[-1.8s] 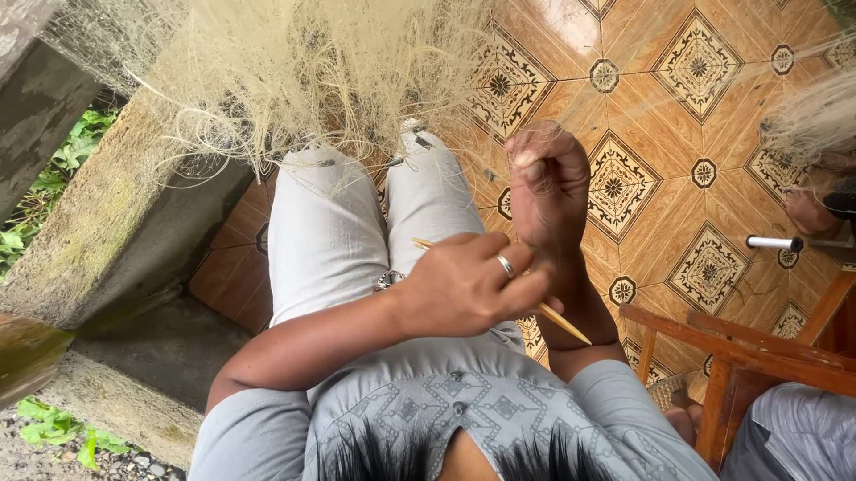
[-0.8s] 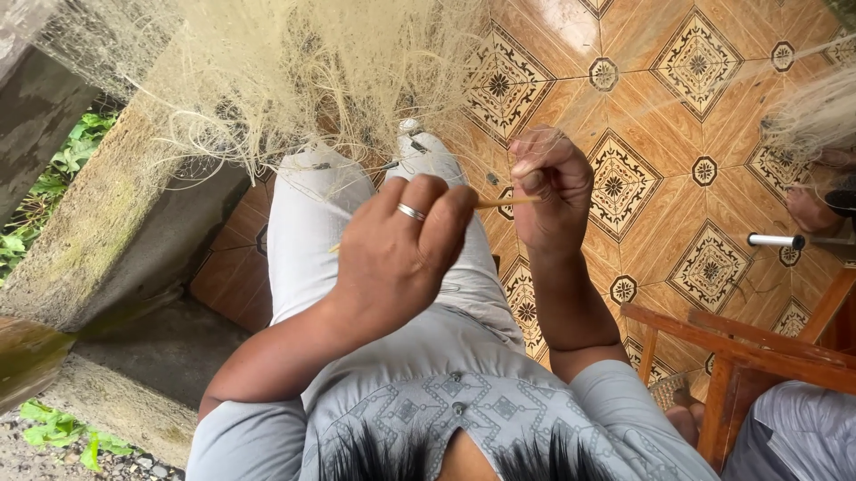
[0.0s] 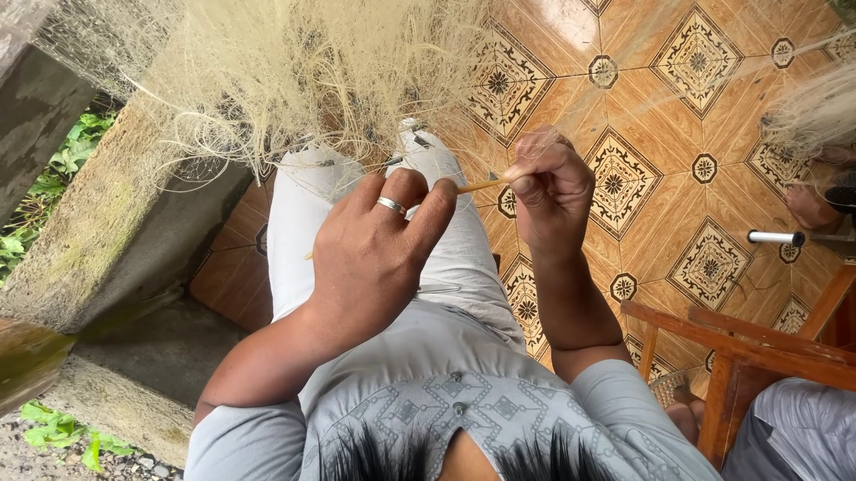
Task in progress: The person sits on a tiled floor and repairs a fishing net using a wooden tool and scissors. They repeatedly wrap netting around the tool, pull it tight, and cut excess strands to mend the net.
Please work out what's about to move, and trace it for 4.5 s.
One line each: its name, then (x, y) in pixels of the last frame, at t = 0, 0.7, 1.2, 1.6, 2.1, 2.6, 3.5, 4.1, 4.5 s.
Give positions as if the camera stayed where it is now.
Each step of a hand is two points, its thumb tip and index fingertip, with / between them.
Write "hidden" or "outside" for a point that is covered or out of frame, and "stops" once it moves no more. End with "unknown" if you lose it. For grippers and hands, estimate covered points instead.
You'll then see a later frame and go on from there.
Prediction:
wooden netting needle: (408, 214) (421, 194) (466, 216) (532, 260) (416, 248) (228, 224) (432, 248) (446, 260) (435, 256)
left hand: (407, 198)/(445, 198) (457, 187)/(458, 178) (533, 245)/(518, 179) (587, 276)/(575, 280) (466, 249)/(464, 215) (184, 264)/(190, 248) (468, 239)/(477, 229) (497, 250)/(469, 256) (485, 242)/(460, 256)
right hand: (518, 184)/(518, 183) (517, 186)/(520, 180) (498, 174)/(506, 179) (495, 162)/(490, 162) (506, 172)/(501, 167) (490, 183)/(487, 175) (496, 186)/(495, 180) (495, 189)/(492, 183) (487, 186)/(483, 179)

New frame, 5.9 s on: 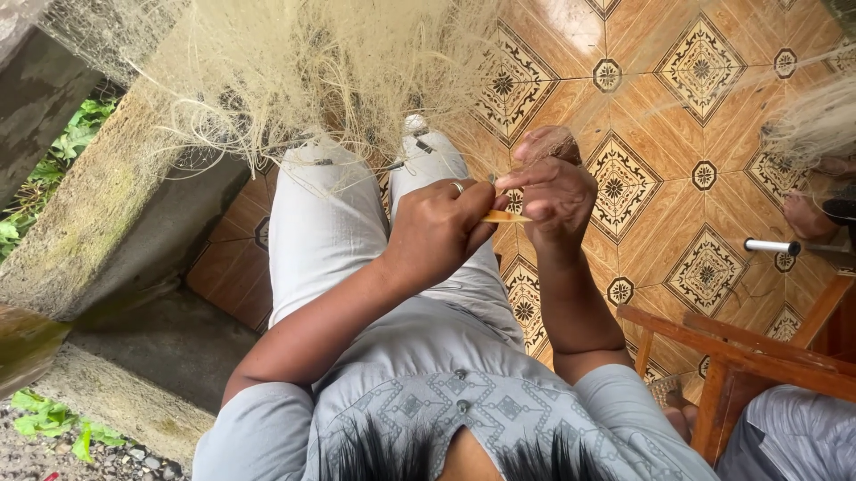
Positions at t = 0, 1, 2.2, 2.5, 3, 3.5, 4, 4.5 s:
wooden netting needle: (461, 216) (448, 192) (442, 236) (442, 234) (429, 202) (459, 207) (542, 289) (446, 274)
left hand: (504, 205)/(479, 213) (501, 192)/(499, 180) (471, 213)/(486, 208) (470, 208)/(484, 205) (442, 192)/(468, 185) (497, 208)/(516, 207) (585, 358)/(577, 356) (456, 281)/(466, 254)
right hand: (532, 202)/(510, 181) (509, 198)/(516, 191) (510, 188)/(510, 183) (508, 188)/(510, 184) (489, 188)/(495, 185) (486, 204)/(485, 197) (490, 191)/(489, 187) (501, 190)/(496, 186)

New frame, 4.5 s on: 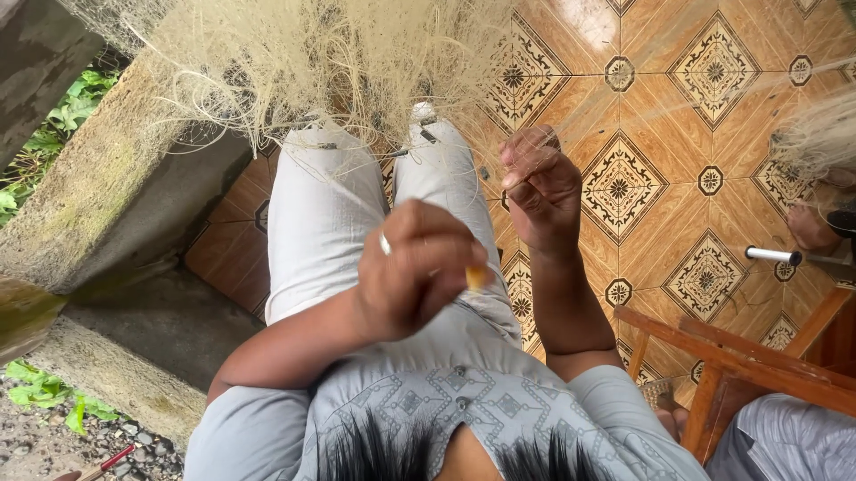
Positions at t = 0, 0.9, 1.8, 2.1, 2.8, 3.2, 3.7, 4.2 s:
wooden netting needle: (457, 270) (455, 218) (475, 314) (451, 218) (438, 232) (450, 225) stops
pale nylon fishing net: (328, 57) (337, 54) (329, 47) (329, 48) (344, 49) (344, 56) (345, 54) (343, 49)
left hand: (467, 278)/(479, 250) (498, 225)/(504, 216) (471, 326)/(493, 317) (488, 232)/(486, 187) (454, 229)/(471, 220) (478, 211)/(490, 212) (474, 215)/(486, 214) (475, 207)/(489, 209)
right hand: (514, 186)/(509, 182) (515, 190)/(506, 186) (511, 154)/(505, 154) (509, 160)/(505, 157) (497, 180)/(498, 174) (496, 188)/(498, 182) (501, 184)/(501, 181) (511, 180)/(504, 179)

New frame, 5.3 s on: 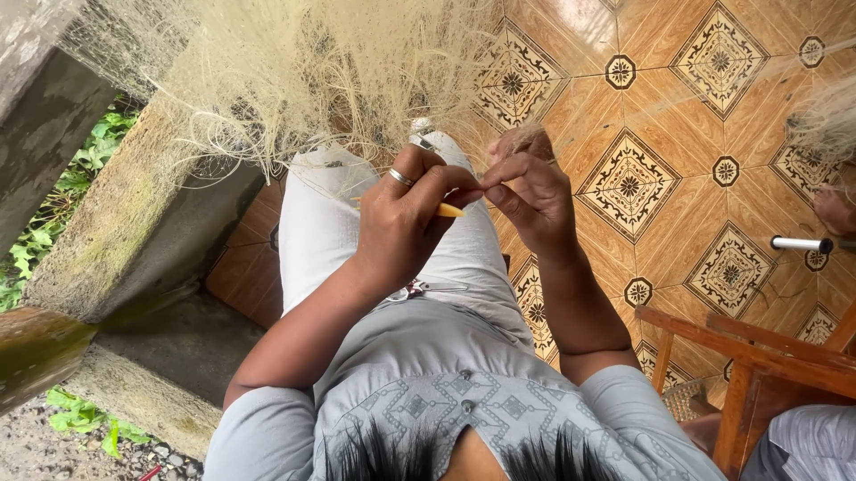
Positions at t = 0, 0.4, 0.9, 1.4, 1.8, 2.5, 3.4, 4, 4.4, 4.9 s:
wooden netting needle: (421, 207) (417, 216) (420, 196) (415, 192) (395, 213) (424, 162) (426, 160) (406, 174) (366, 246) (398, 238)
pale nylon fishing net: (321, 68) (317, 74) (311, 74) (320, 79) (318, 77) (321, 75) (330, 78) (334, 81) (341, 80) (344, 75)
left hand: (476, 188)/(472, 185) (460, 183)/(464, 188) (489, 208)/(472, 181) (477, 199)/(470, 191) (440, 204)/(442, 208) (460, 160)/(460, 160) (457, 154)/(453, 161) (441, 162)/(452, 155) (386, 230)/(402, 218) (425, 230)/(442, 209)
right hand: (489, 187)/(486, 188) (494, 195)/(490, 198) (473, 206)/(477, 202) (483, 198)/(484, 195) (493, 193)/(488, 194) (532, 174)/(527, 164) (529, 159)/(521, 159) (575, 150)/(586, 145) stops

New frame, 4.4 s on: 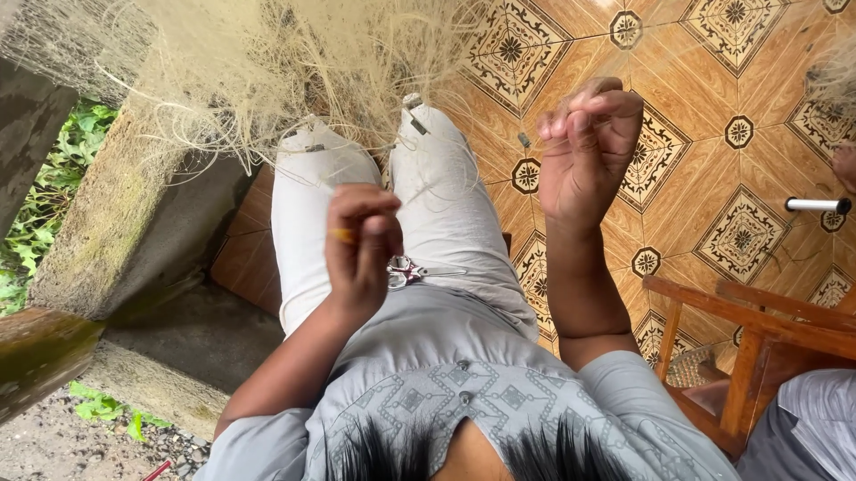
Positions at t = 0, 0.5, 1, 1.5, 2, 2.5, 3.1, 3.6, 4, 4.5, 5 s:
wooden netting needle: (350, 238) (384, 228) (464, 240) (435, 233) (416, 165) (401, 138) (416, 134) (426, 125) (418, 117) stops
pale nylon fishing net: (310, 59) (312, 52) (304, 42) (312, 43) (305, 47) (292, 56) (276, 44) (294, 46) (296, 46) (289, 45) (288, 48)
left hand: (370, 220)/(387, 206) (411, 218)/(430, 194) (525, 229)/(546, 214) (486, 205)/(514, 193) (492, 168)/(464, 107) (447, 123)/(444, 127) (458, 124)/(451, 128) (472, 118)/(466, 124) (462, 109)/(460, 115) stops
right hand: (576, 114)/(590, 113) (571, 120)/(587, 118) (565, 123)/(591, 133) (552, 126)/(552, 138) (520, 147)/(517, 156) (520, 137)/(549, 114) (560, 141)/(581, 103) (575, 98)/(579, 91) (603, 95)/(601, 93) (597, 94)/(593, 89) (562, 133)/(628, 102)

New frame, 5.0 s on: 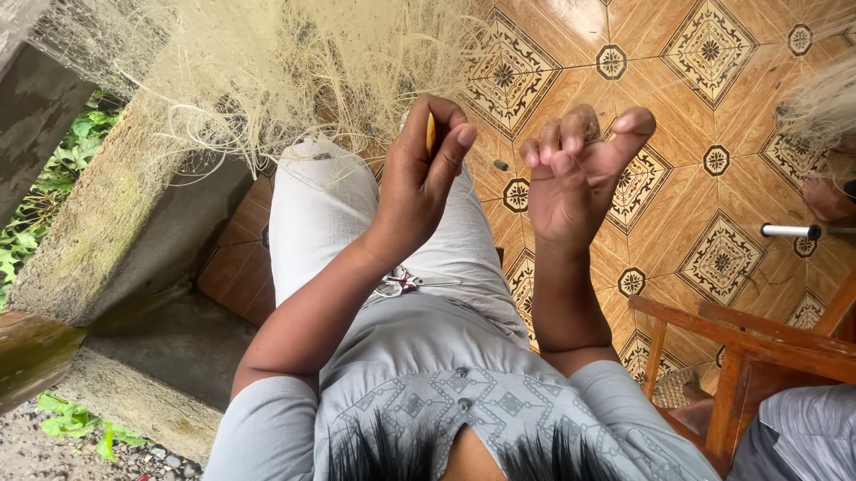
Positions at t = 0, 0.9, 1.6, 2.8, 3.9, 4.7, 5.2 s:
wooden netting needle: (429, 135) (448, 185) (436, 252) (470, 245) (454, 142) (375, 208) (422, 175)
pale nylon fishing net: (312, 64) (325, 62) (320, 71) (320, 70) (334, 72) (303, 79) (306, 78)
left hand: (471, 128)/(466, 132) (493, 174)/(486, 177) (491, 241)/(465, 200) (522, 240)/(546, 198) (536, 142)/(505, 139) (438, 181)/(416, 160) (477, 159)/(483, 162)
right hand: (561, 152)/(622, 126) (504, 180)/(509, 168) (479, 164)/(529, 177) (461, 176)/(497, 182) (493, 158)/(497, 151) (441, 182)/(488, 174) (448, 185)/(494, 176)

